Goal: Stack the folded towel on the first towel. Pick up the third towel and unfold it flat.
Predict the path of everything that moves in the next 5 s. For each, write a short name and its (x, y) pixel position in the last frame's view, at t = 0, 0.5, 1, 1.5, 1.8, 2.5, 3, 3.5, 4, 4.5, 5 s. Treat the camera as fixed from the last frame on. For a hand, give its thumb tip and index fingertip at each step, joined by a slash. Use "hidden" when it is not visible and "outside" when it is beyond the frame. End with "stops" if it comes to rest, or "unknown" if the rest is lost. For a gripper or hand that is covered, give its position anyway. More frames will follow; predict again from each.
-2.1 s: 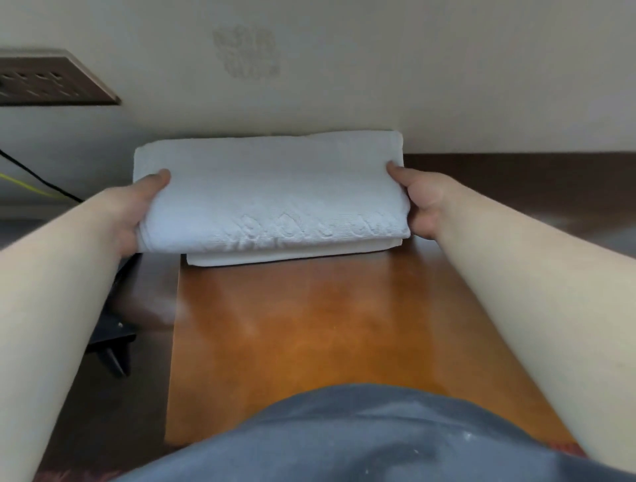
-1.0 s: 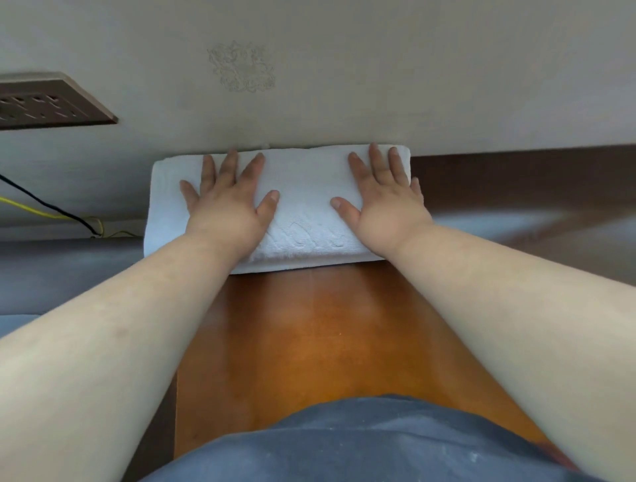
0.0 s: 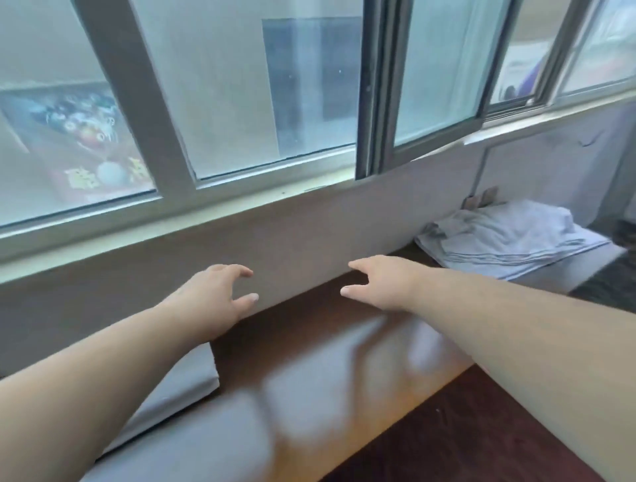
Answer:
white towel with frayed edges: (505, 232) (505, 232) (505, 232) (505, 232) (505, 232) (505, 232) (505, 232) (510, 232) (510, 233) (524, 202) (536, 192)
left hand: (257, 293)/(252, 270) (553, 298)/(523, 263) (574, 251)/(552, 229) (595, 221)/(576, 205) (581, 219)/(556, 206) (509, 210)/(492, 205) (494, 207)/(482, 202) (491, 211)/(479, 211) (482, 215)/(468, 216) (502, 190)/(500, 190) (520, 180)/(525, 178)
right hand: (340, 288)/(350, 260) outside outside outside outside/(627, 203) (541, 205)/(535, 199) (505, 205)/(497, 202) (501, 211)/(497, 208) (507, 208)/(507, 209) (510, 185)/(518, 180) (518, 191)/(536, 175)

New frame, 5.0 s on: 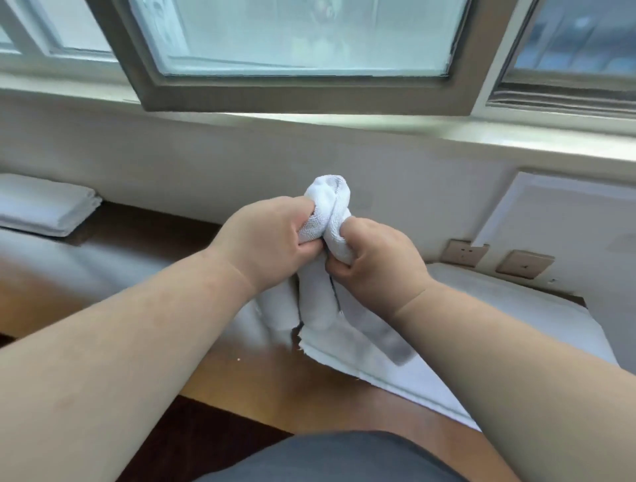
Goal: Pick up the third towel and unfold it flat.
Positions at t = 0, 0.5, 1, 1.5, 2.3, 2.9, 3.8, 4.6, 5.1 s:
white towel with frayed edges: (320, 278) (17, 305) outside (51, 255) (139, 288) (146, 282) (192, 293) (192, 298) (201, 262)
left hand: (322, 239)/(295, 236) (35, 231)/outside outside (45, 216)/(25, 210) (198, 251)/(215, 233) (197, 237)/(202, 240) (263, 236)/(268, 236) (270, 250)/(280, 249) (262, 285)/(273, 264)
right hand: (333, 259)/(356, 250) (74, 252)/(60, 242) (25, 240)/(16, 226) (94, 231)/(104, 219) (186, 282)/(196, 271) (191, 261)/(219, 255) (236, 309)/(240, 315) (226, 345)/(220, 366) (233, 345)/(239, 352)

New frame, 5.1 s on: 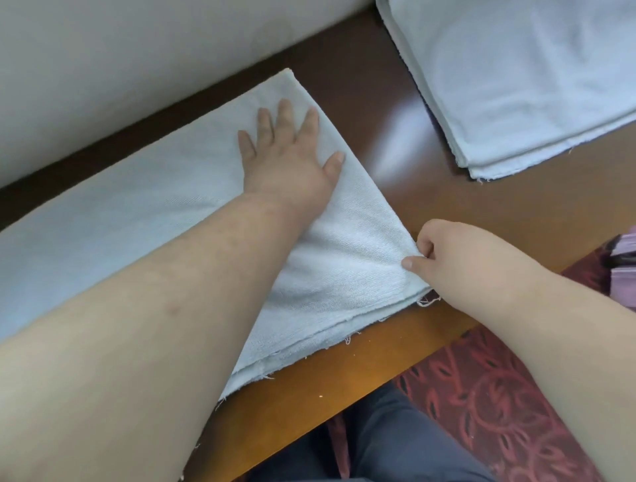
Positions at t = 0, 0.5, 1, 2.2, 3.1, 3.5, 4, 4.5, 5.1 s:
white towel with frayed edges: (194, 204) (206, 194) (248, 282) (106, 390) (45, 409) (9, 366) (34, 422) (17, 438) (24, 434)
left hand: (333, 151)/(307, 108) (335, 149)/(315, 106) (299, 121)/(288, 84) outside outside outside outside outside outside
right hand: (401, 256)/(422, 254) (344, 230)/(360, 182) (328, 242)/(340, 192) outside outside outside outside outside outside

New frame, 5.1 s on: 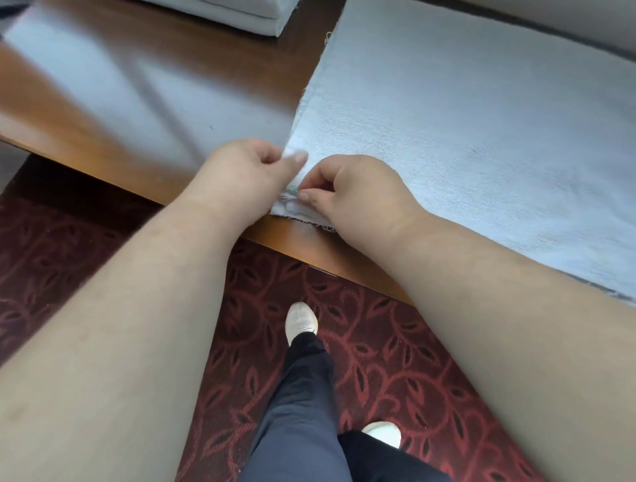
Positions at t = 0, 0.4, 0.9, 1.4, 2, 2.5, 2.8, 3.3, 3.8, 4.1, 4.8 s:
white towel with frayed edges: (472, 139) (551, 171) (549, 168) (553, 168) (549, 173) (542, 180) (538, 181) (566, 190) (550, 192) (567, 186) (615, 169)
left hand: (297, 149)/(288, 167) (441, 257)/(445, 210) (416, 240)/(413, 240) (446, 226)/(436, 222) (420, 244)/(421, 243) (387, 251)/(370, 243) (357, 240)/(352, 224) (295, 235)/(323, 217) (537, 304)/(511, 291) outside/(626, 331) outside
right hand: (299, 189)/(301, 194) (473, 243)/(472, 221) (515, 261)/(515, 263) (595, 270)/(580, 272) (606, 289)/(604, 297) (612, 335)/(619, 325) (624, 341)/(622, 326) (613, 341)/(608, 316) outside outside outside

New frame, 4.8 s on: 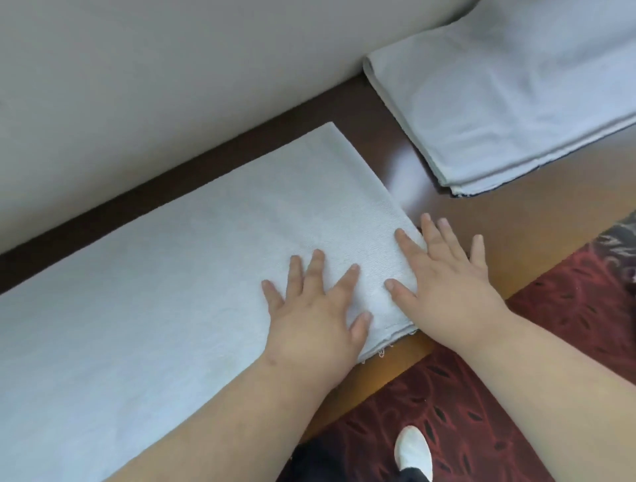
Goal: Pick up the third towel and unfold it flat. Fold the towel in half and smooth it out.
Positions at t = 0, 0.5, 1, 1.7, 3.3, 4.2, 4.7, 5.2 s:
white towel with frayed edges: (199, 303) (199, 303) (320, 274) (306, 270) (35, 393) (123, 341) (101, 328) (106, 327)
left hand: (361, 305)/(352, 263) (351, 190)/(344, 159) (344, 122)/(329, 120) (358, 123)/(316, 113) outside (112, 338)/(118, 279) (136, 334)/(152, 294) (55, 335)/(31, 305)
right hand: (390, 276)/(401, 230) (383, 249)/(396, 212) (423, 259)/(446, 266) (321, 317)/(333, 287) outside (141, 260)/(139, 229) (174, 319)/(194, 263) (115, 313)/(115, 271)

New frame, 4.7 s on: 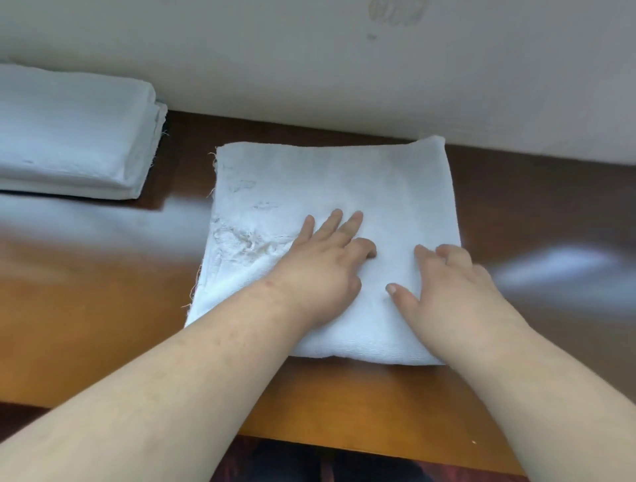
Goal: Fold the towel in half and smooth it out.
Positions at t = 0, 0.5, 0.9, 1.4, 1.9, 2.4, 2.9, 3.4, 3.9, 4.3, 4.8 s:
white towel with frayed edges: (333, 244) (333, 245) (333, 245) (333, 245) (333, 245) (336, 254) (350, 252) (344, 223) (347, 227) stops
left hand: (346, 266)/(372, 242) (287, 220)/(277, 182) (317, 181)/(303, 145) (282, 312)/(280, 256) (272, 346)/(277, 276) (208, 351)/(220, 317) (180, 179)/(203, 187) (241, 191)/(229, 180) (232, 194)/(218, 190) (293, 163)/(293, 110) (285, 192)/(272, 160)
right hand: (393, 280)/(422, 242) (339, 237)/(348, 199) (388, 179)/(414, 150) (379, 299)/(400, 251) (385, 333)/(410, 261) (463, 377)/(445, 331) (540, 225)/(534, 212) (469, 161)/(463, 169) (474, 218)/(458, 215) (445, 191)/(445, 138) (417, 184)/(438, 159)

